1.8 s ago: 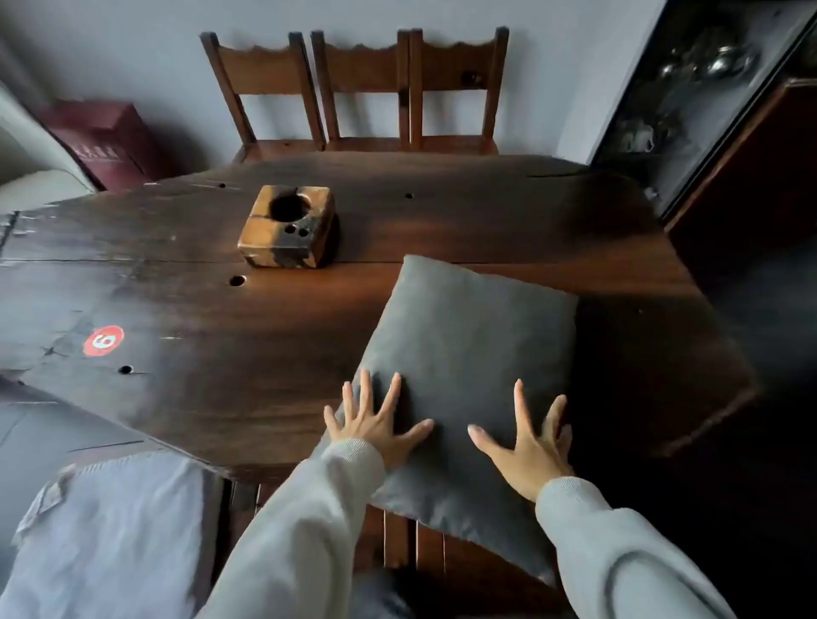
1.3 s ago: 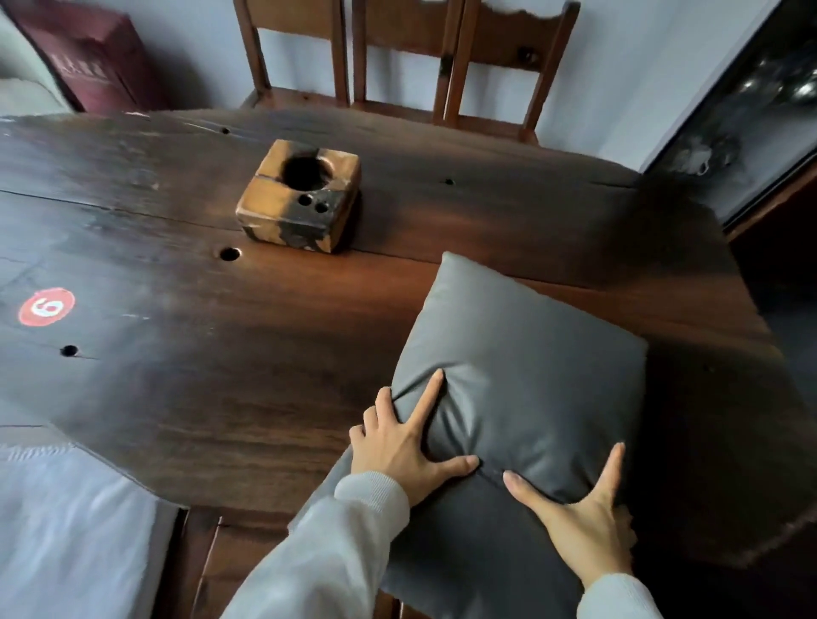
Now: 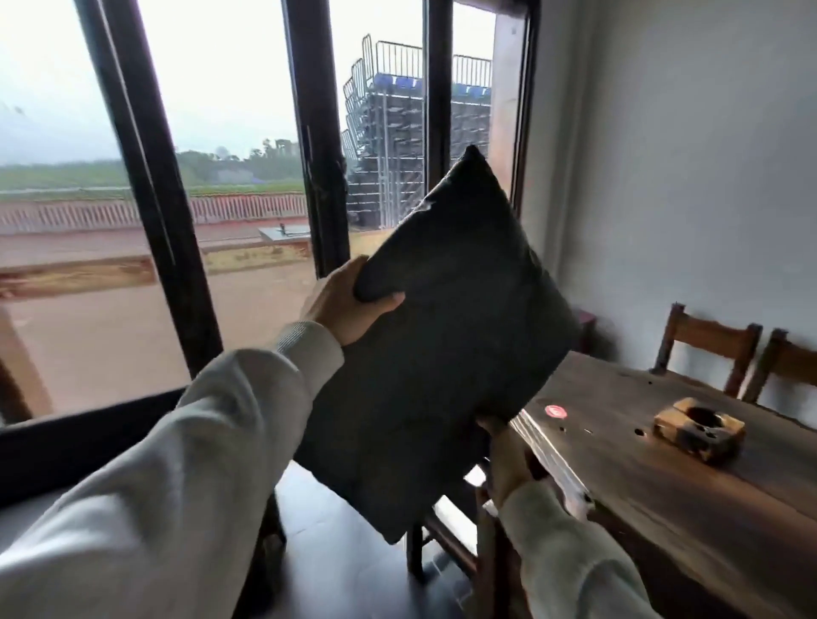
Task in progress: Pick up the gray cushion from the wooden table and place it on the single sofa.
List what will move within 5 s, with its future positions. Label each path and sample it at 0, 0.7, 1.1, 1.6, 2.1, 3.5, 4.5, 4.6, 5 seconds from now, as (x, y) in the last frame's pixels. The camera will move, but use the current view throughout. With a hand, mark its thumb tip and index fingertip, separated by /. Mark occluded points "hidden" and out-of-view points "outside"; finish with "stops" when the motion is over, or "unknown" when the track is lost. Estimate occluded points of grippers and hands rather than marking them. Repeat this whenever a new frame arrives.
large gray cushion: (428, 351) outside (16, 381) outside (2, 374) (155, 379) (149, 372) stops
left hand: (403, 294)/(387, 277) (17, 342)/(29, 314) (5, 374)/(3, 349) outside outside (127, 405)/(135, 395) (111, 407)/(112, 399) (111, 407)/(112, 399) (142, 387)/(142, 376)
right hand: (473, 423)/(465, 412) (90, 372)/(104, 286) (61, 356)/(72, 332) (39, 351)/(48, 329) (64, 371)/(85, 359) (194, 390)/(201, 382) (219, 370)/(221, 366) (219, 371)/(219, 368) (206, 378)/(224, 368)

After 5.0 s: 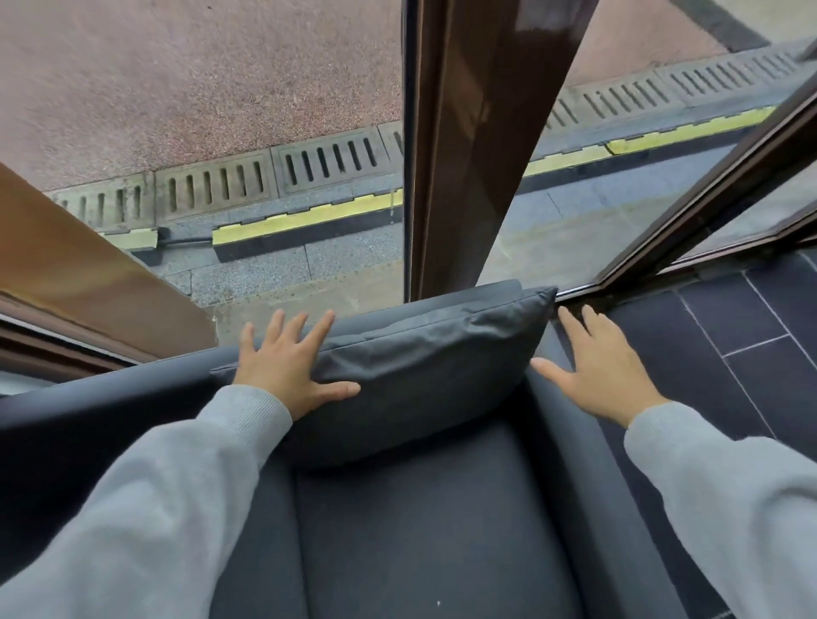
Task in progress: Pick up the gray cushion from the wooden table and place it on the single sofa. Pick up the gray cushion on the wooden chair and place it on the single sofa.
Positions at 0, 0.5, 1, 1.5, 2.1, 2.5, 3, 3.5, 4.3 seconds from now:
large gray cushion: (408, 376) (382, 384) stops
left hand: (361, 383)/(332, 306) outside unknown
right hand: (535, 356)/(566, 308) outside unknown

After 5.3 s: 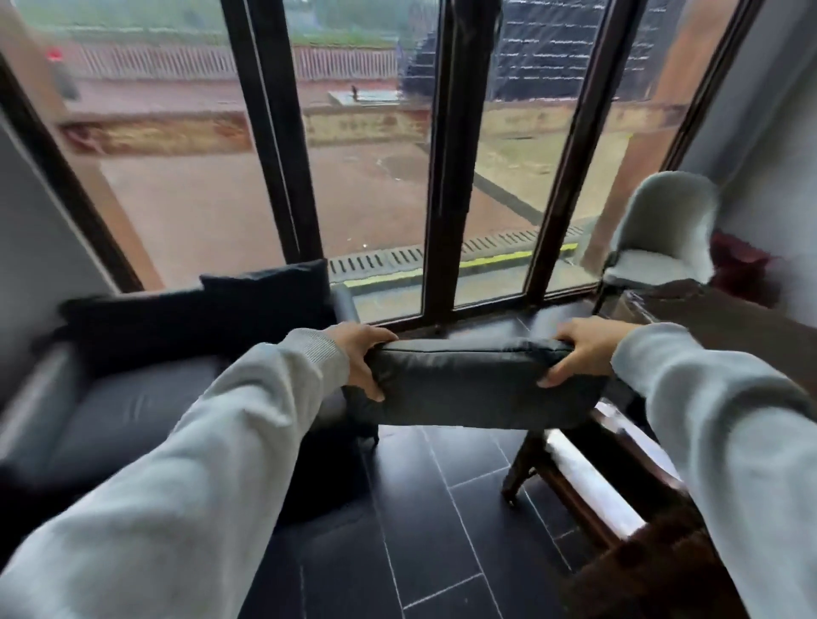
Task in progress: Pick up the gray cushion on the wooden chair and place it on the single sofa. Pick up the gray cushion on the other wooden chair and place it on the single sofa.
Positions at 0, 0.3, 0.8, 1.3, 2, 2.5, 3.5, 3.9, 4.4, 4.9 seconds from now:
small oblong gray cushion: (475, 383) (351, 351) (272, 317) (247, 292) (279, 311) (320, 352) (327, 365) (324, 346) stops
left hand: (381, 400)/(399, 343) (293, 373)/(292, 312) (215, 313)/(215, 285) (181, 272)/(192, 245) (249, 283)/(270, 264) (299, 322)/(322, 315) (313, 334)/(337, 327) (341, 358)/(366, 342) (430, 380)/(470, 351) (604, 467)/(662, 422)
right hand: (540, 387)/(554, 371) (386, 329)/(395, 319) (299, 284)/(305, 274) (250, 270)/(260, 267) (285, 297)/(300, 302) (317, 346)/(336, 350) (317, 361)/(340, 368) (345, 377)/(378, 386) (453, 411)/(517, 440) (648, 535)/outside

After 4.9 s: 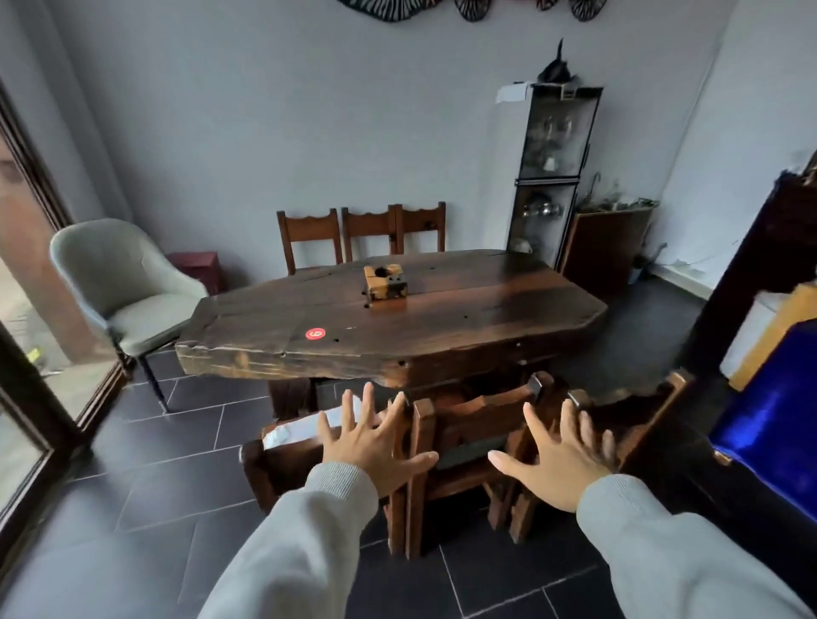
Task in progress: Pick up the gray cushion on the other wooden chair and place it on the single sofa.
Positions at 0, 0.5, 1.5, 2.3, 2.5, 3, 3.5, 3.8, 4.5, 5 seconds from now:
small oblong gray cushion: (466, 452) (466, 452) (466, 452) (473, 451) (473, 443) (462, 390) (483, 306) (504, 285) (541, 579) hidden
left hand: (436, 453)/(402, 388) (464, 353)/(438, 325) (474, 406)/(452, 402) (436, 442)/(425, 454) (436, 430)/(421, 441) (420, 394)/(403, 399) (437, 311)/(407, 314) (464, 298)/(429, 296) outside unknown
right hand: (492, 447)/(528, 399) (501, 348)/(528, 334) (502, 399)/(497, 383) (481, 411)/(497, 424) (486, 416)/(502, 416) (483, 367)/(493, 375) (517, 299)/(515, 295) (532, 283)/(532, 272) (538, 437)/(491, 402) outside

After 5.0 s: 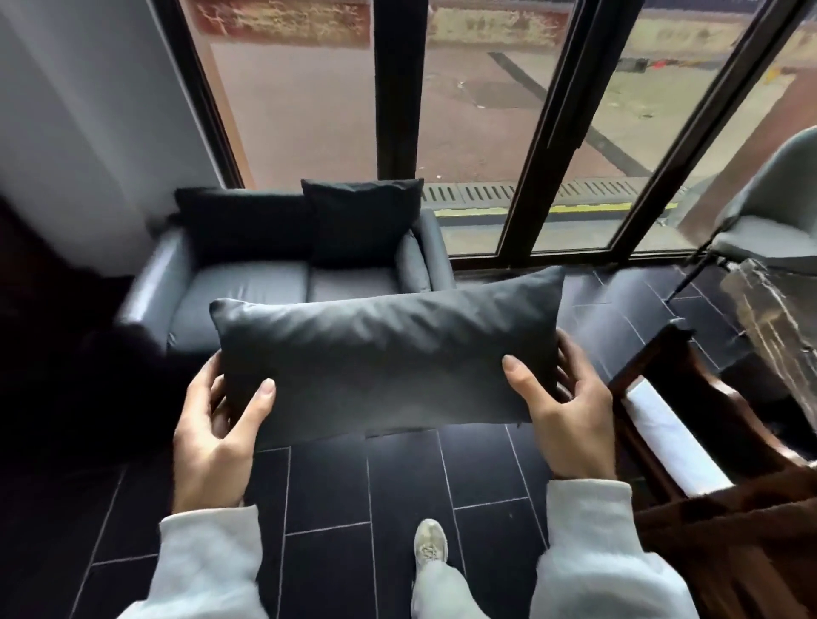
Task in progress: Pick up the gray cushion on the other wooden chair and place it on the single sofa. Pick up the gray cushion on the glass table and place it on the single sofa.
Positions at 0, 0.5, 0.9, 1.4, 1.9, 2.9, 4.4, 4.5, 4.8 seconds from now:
small oblong gray cushion: (389, 361) (233, 238) (148, 213) (146, 222) (171, 279) (169, 283) hidden hidden hidden
left hand: (271, 385)/(242, 350) (125, 260)/(95, 245) (53, 232)/(28, 233) (65, 237)/(71, 251) (151, 300)/(149, 312) (147, 297)/(151, 319) unknown
right hand: (512, 362)/(539, 322) (314, 206)/(340, 201) (206, 177)/(241, 182) (165, 187)/(210, 200) (175, 260)/(186, 254) (166, 260)/(189, 251) unknown

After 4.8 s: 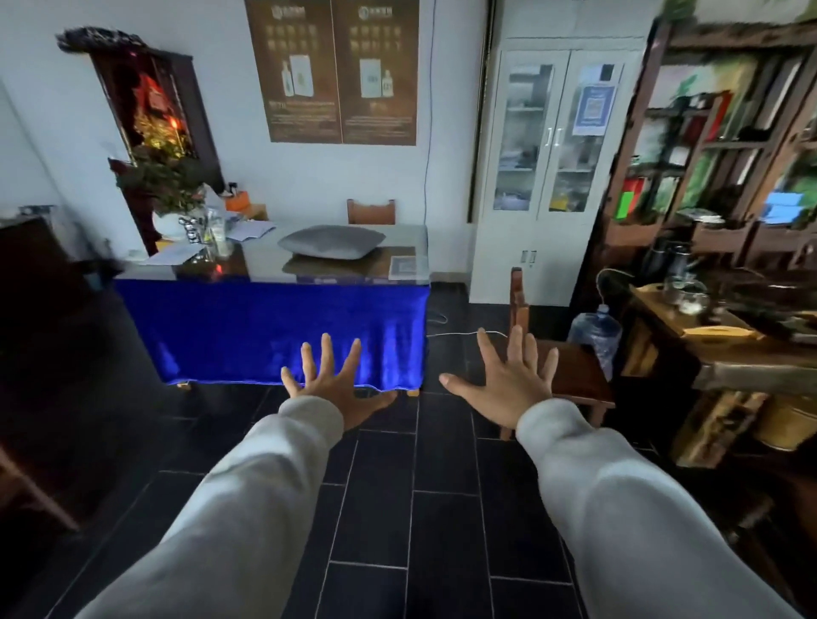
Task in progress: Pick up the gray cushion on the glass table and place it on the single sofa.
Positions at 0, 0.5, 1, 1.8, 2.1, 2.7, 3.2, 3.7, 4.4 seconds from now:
large gray cushion: (332, 241) (332, 241) (332, 241) (332, 241) (332, 241) (340, 243) (334, 245) (341, 237) (351, 304)
left hand: (397, 391)/(356, 341) (377, 297)/(351, 270) (376, 267)/(353, 251) (333, 238)/(316, 234) (324, 236)/(311, 232) (313, 228)/(304, 228) (313, 229)/(301, 231) (321, 220)/(316, 217) (363, 262)/(385, 265)
right hand: (441, 372)/(482, 326) (417, 275)/(440, 252) (412, 249)/(428, 236) (361, 239)/(375, 234) (350, 239)/(364, 236) (347, 235)/(372, 236) (343, 230)/(373, 238) (356, 229)/(377, 240) (326, 295)/(332, 337)

